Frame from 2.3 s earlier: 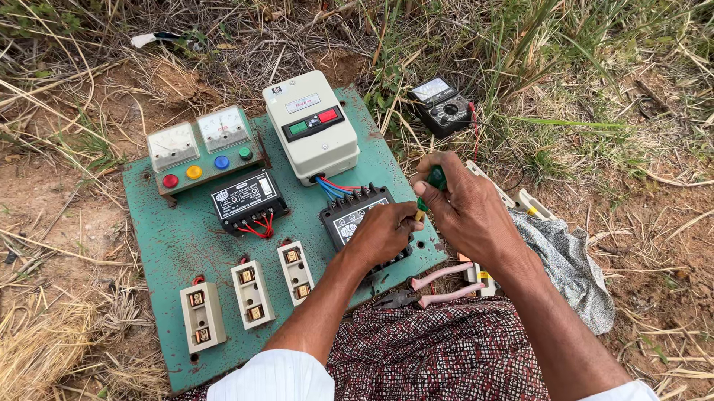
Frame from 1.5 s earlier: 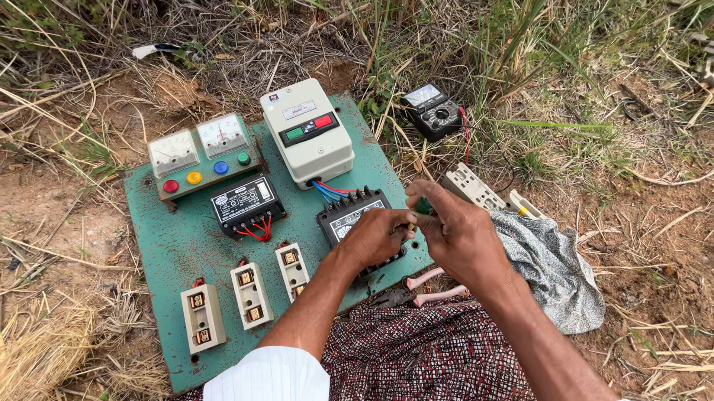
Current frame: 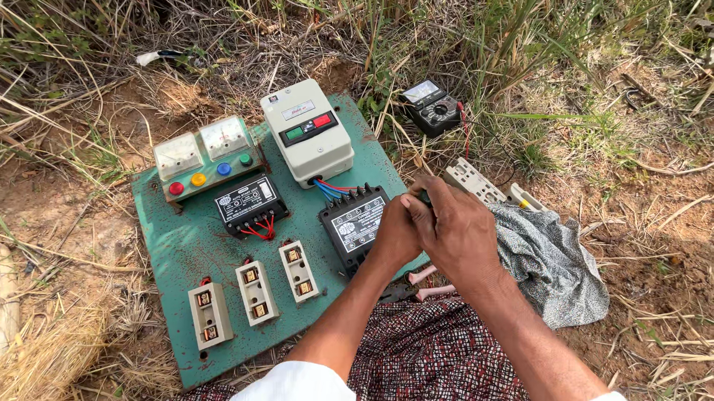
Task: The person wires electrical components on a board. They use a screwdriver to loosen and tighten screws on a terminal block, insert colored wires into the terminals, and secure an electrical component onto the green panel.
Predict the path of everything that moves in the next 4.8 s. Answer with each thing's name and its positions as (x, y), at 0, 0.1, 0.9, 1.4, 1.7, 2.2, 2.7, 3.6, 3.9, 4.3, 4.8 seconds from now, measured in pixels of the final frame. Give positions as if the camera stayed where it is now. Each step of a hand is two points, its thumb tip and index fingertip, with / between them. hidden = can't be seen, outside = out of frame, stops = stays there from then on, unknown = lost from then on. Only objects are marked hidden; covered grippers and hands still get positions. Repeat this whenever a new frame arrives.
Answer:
green-handled screwdriver: (423, 200) (422, 203) (419, 203) (416, 203) (415, 206) (362, 223) (354, 230) (356, 235) (355, 236) (352, 226) (357, 217)
left hand: (437, 213)/(432, 207) (434, 216)/(427, 212) (416, 230)/(404, 231) (405, 230)/(405, 228) (410, 232)/(404, 234) (364, 260)/(358, 247) (360, 261)/(355, 249) (356, 260)/(355, 255) (358, 259)/(355, 247) (376, 228)/(367, 215) (385, 229)/(380, 202)
right hand: (403, 204)/(414, 188) (405, 203)/(416, 187) (412, 203)/(411, 176) (409, 204)/(410, 177) (407, 206)/(403, 179) (344, 229)/(343, 197) (336, 237)/(329, 210) (344, 237)/(336, 204) (347, 242)/(332, 212) (332, 232)/(326, 209) (341, 230)/(335, 204)

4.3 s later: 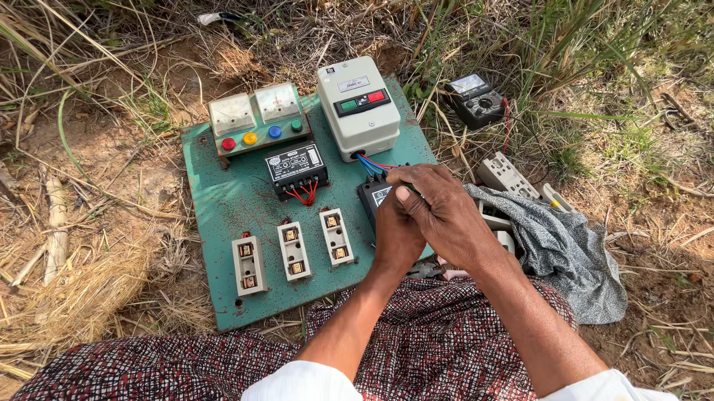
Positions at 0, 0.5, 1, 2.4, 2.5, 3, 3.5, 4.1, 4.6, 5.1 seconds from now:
green-handled screwdriver: (409, 194) (411, 187) (398, 197) (379, 145) (377, 143) (383, 145) (378, 143) stops
left hand: (429, 200)/(421, 187) (433, 204)/(429, 178) (403, 222)/(395, 221) (370, 175)/(377, 167) (371, 171)/(377, 164) (381, 177)/(380, 170) (376, 174)/(375, 166) (373, 173)/(373, 169) (369, 172)/(371, 168) (375, 177)/(374, 171)
right hand: (396, 194)/(390, 173) (404, 194)/(397, 170) (392, 198)/(384, 168) (367, 148)/(364, 112) (368, 141)/(364, 108) (371, 141)/(370, 111) (371, 139)/(365, 110) (370, 145)/(360, 119) stops

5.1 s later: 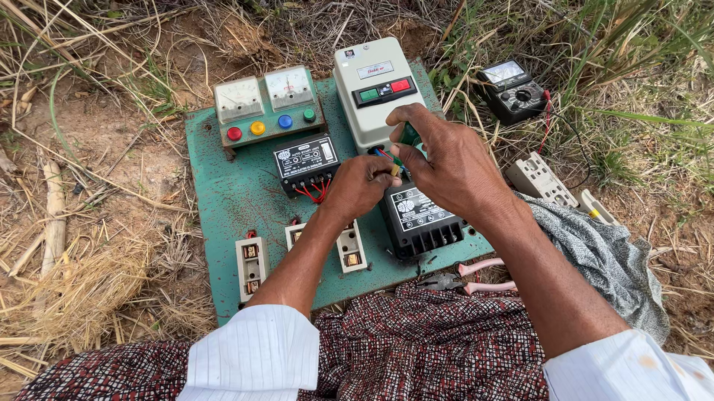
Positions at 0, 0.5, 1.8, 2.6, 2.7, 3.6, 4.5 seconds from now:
green-handled screwdriver: (403, 150) (404, 150) (404, 144) (396, 147) (394, 146) (397, 147) (469, 191)
left hand: (396, 181)/(395, 174) (395, 178)/(394, 170) (410, 149)/(402, 146) (408, 153)/(407, 149) (408, 153)/(414, 145) (409, 159)/(407, 153) (455, 232)/(450, 228)
right hand: (393, 151)/(391, 121) (400, 154)/(393, 123) (395, 141)/(401, 115) (395, 144)/(388, 118) (393, 150)/(388, 125) (389, 147)/(394, 123) (470, 189)/(470, 156)

